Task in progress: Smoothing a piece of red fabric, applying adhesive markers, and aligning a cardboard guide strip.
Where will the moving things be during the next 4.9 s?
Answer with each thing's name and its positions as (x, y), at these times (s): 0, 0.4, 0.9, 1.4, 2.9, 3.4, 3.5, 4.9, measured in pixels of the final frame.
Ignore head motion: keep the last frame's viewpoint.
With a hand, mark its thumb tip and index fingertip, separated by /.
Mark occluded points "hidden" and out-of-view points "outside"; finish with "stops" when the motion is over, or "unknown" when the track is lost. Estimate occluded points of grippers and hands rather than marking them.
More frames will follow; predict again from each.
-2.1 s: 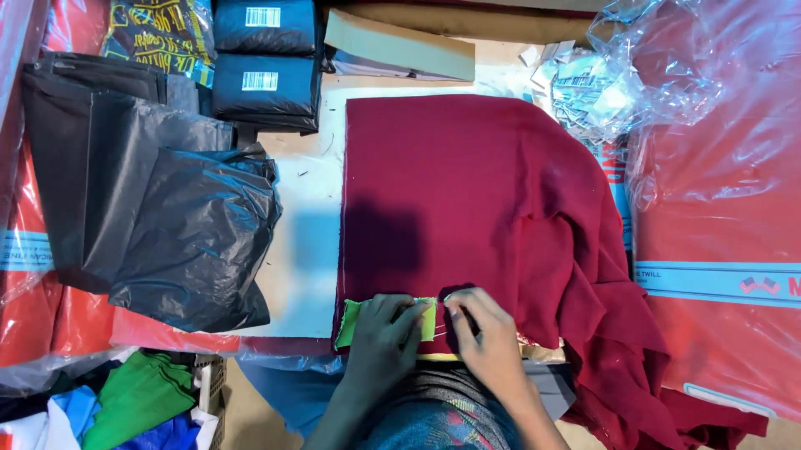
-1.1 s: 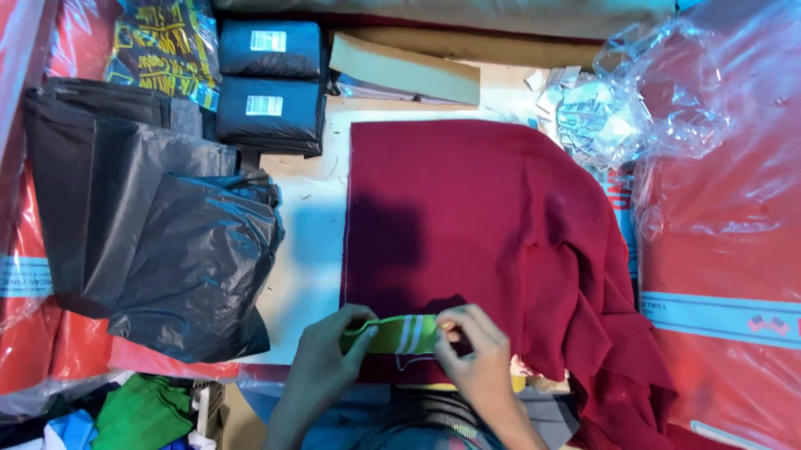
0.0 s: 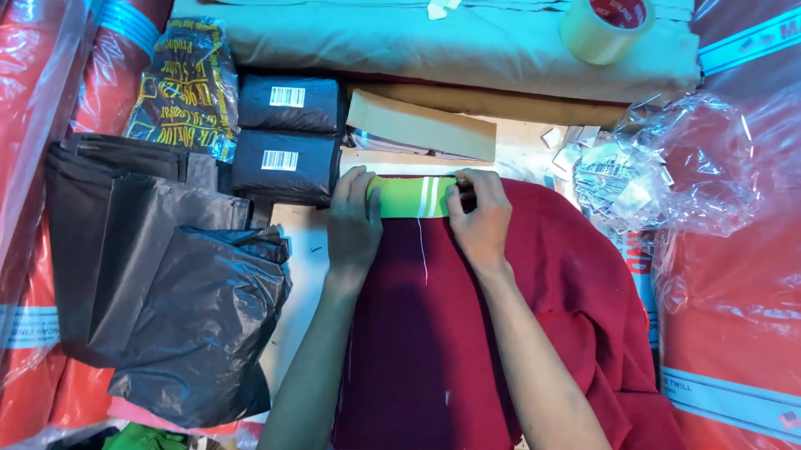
left hand: (374, 189)/(374, 175) (446, 215)/(450, 186) (445, 217)/(450, 185) (444, 217)/(450, 189) (445, 217)/(449, 189) (445, 217)/(449, 188) (445, 218)/(451, 186) (440, 218)/(443, 197)
right hand: (458, 186)/(459, 176) (474, 179)/(469, 172) (461, 185)/(461, 178) (456, 192)/(452, 176) (455, 189)/(458, 183) (455, 185)/(455, 179) (463, 177)/(464, 166) outside

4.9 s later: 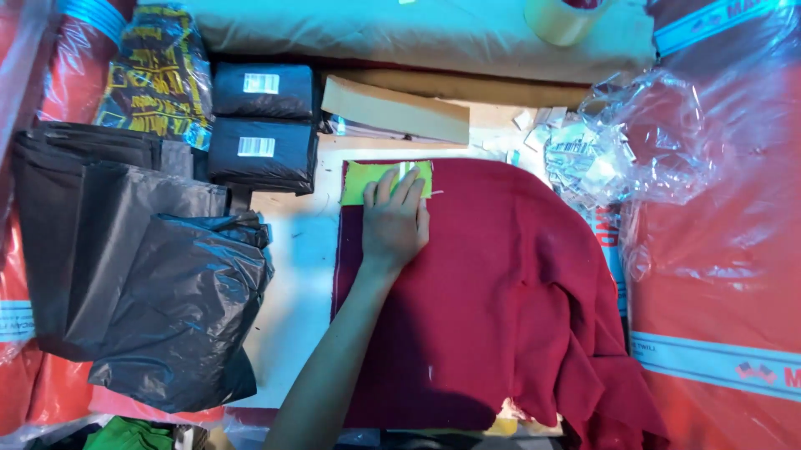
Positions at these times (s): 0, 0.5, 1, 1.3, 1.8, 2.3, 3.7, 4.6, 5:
green fabric swatch with white stripes: (386, 181) (386, 182) (387, 181) (394, 184) (390, 182) (462, 283) (527, 194) (542, 144) (542, 144)
left hand: (421, 202)/(424, 181) (420, 198)/(421, 180) (420, 197)/(420, 189) (391, 217)/(394, 208) (372, 196)/(372, 198) (461, 304)/(470, 293) (421, 254)/(426, 241) (429, 256)/(429, 234) (424, 254)/(429, 233)

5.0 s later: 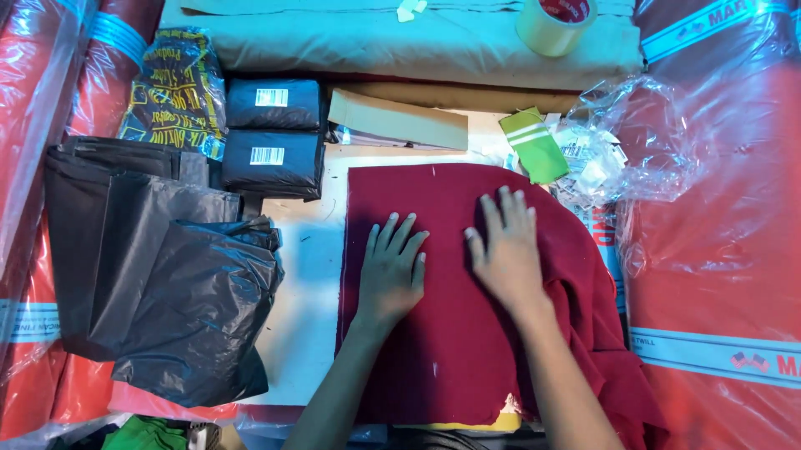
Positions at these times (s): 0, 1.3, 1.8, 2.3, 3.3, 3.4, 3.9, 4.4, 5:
long cardboard strip: (398, 121) (398, 121) (396, 114) (418, 130) (412, 224) (411, 225) (409, 225) (431, 204) (440, 255)
left hand: (423, 253)/(427, 233) (428, 231)/(416, 195) (429, 231)/(417, 195) (433, 241)/(420, 206) (416, 222)/(410, 204) (424, 217)/(407, 189) (420, 211)/(410, 180) (407, 222)/(401, 185) (439, 254)/(428, 199)
right hand: (469, 232)/(484, 199) (443, 214)/(449, 198) (433, 164)/(434, 142) (460, 205)/(461, 187) (413, 297)/(413, 267) (415, 300)/(411, 261) (406, 298)/(415, 263) (427, 299)/(460, 269) (471, 253)/(492, 222)

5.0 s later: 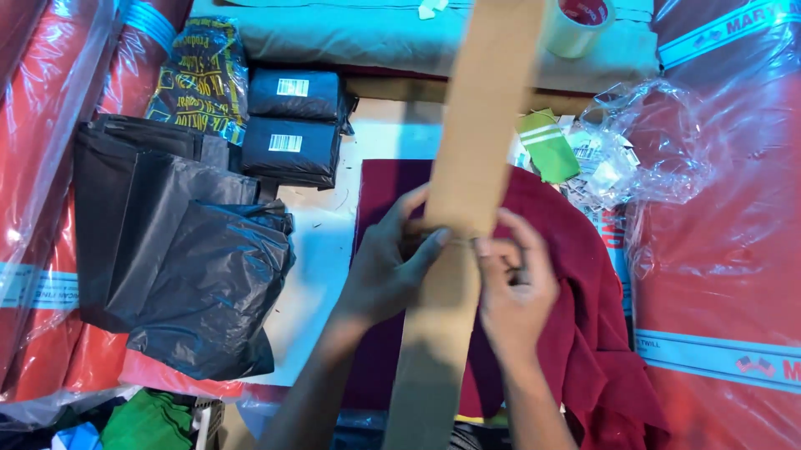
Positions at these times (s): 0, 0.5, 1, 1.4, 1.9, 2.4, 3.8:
long cardboard strip: (454, 238) (417, 286) (413, 281) (412, 282) (415, 282) (415, 282) (419, 272)
left hand: (453, 236)/(444, 184) (408, 274)/(387, 230) (430, 204)/(430, 173) stops
right hand: (483, 240)/(505, 211) (434, 277)/(433, 258) (425, 285)/(429, 257) (426, 290)/(423, 267) (559, 273)/(565, 248) (528, 251)/(531, 237) (457, 173)/(463, 163)

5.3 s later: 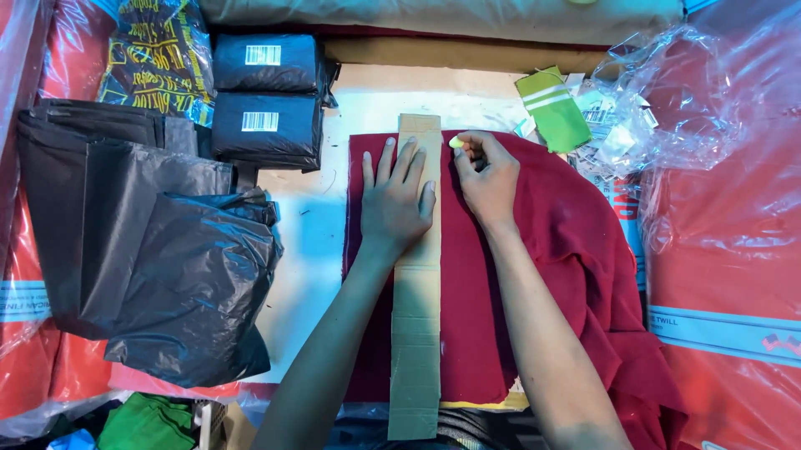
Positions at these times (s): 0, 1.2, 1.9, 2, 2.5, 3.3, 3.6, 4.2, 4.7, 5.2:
small yellow tailor's chalk: (456, 143) (442, 135) (443, 166) (444, 177) (443, 141) (445, 187) (445, 177) (444, 219) (444, 202) (444, 201)
left hand: (430, 182)/(424, 153) (430, 177)/(435, 148) (432, 178)/(435, 147) (431, 180)/(435, 148) (431, 178)/(435, 147) (431, 178)/(436, 148) (431, 178)/(437, 147) (431, 177)/(436, 146) (433, 178)/(436, 145) (426, 202)/(434, 177)
right hand: (462, 150)/(461, 137) (447, 142)/(444, 132) (444, 170)/(442, 164) (447, 182)/(443, 174) (444, 148)/(441, 140) (449, 191)/(446, 184) (447, 185)/(444, 175) (448, 227)/(446, 217) (446, 211)/(443, 204) (447, 213)/(442, 202)

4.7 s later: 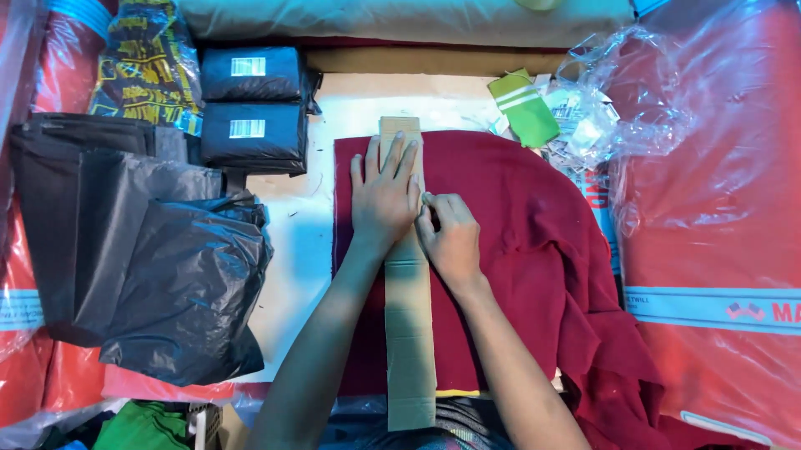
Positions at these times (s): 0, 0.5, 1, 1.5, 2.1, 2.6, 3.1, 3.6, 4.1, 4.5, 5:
small yellow tailor's chalk: (425, 199) (425, 197) (422, 199) (421, 201) (422, 207) (424, 242) (422, 230) (427, 257) (426, 263) (426, 259) (428, 291)
left hand: (414, 175)/(415, 145) (408, 199)/(414, 175) stops
right hand: (428, 207)/(425, 200) (428, 208)/(423, 198) (428, 204)/(420, 199) (427, 208)/(421, 200) (431, 212)/(426, 213) (432, 247)/(428, 252) (431, 234)/(427, 240) (434, 261)/(429, 262) (432, 270)/(428, 273) (432, 265)/(429, 268) (433, 298)/(430, 300)

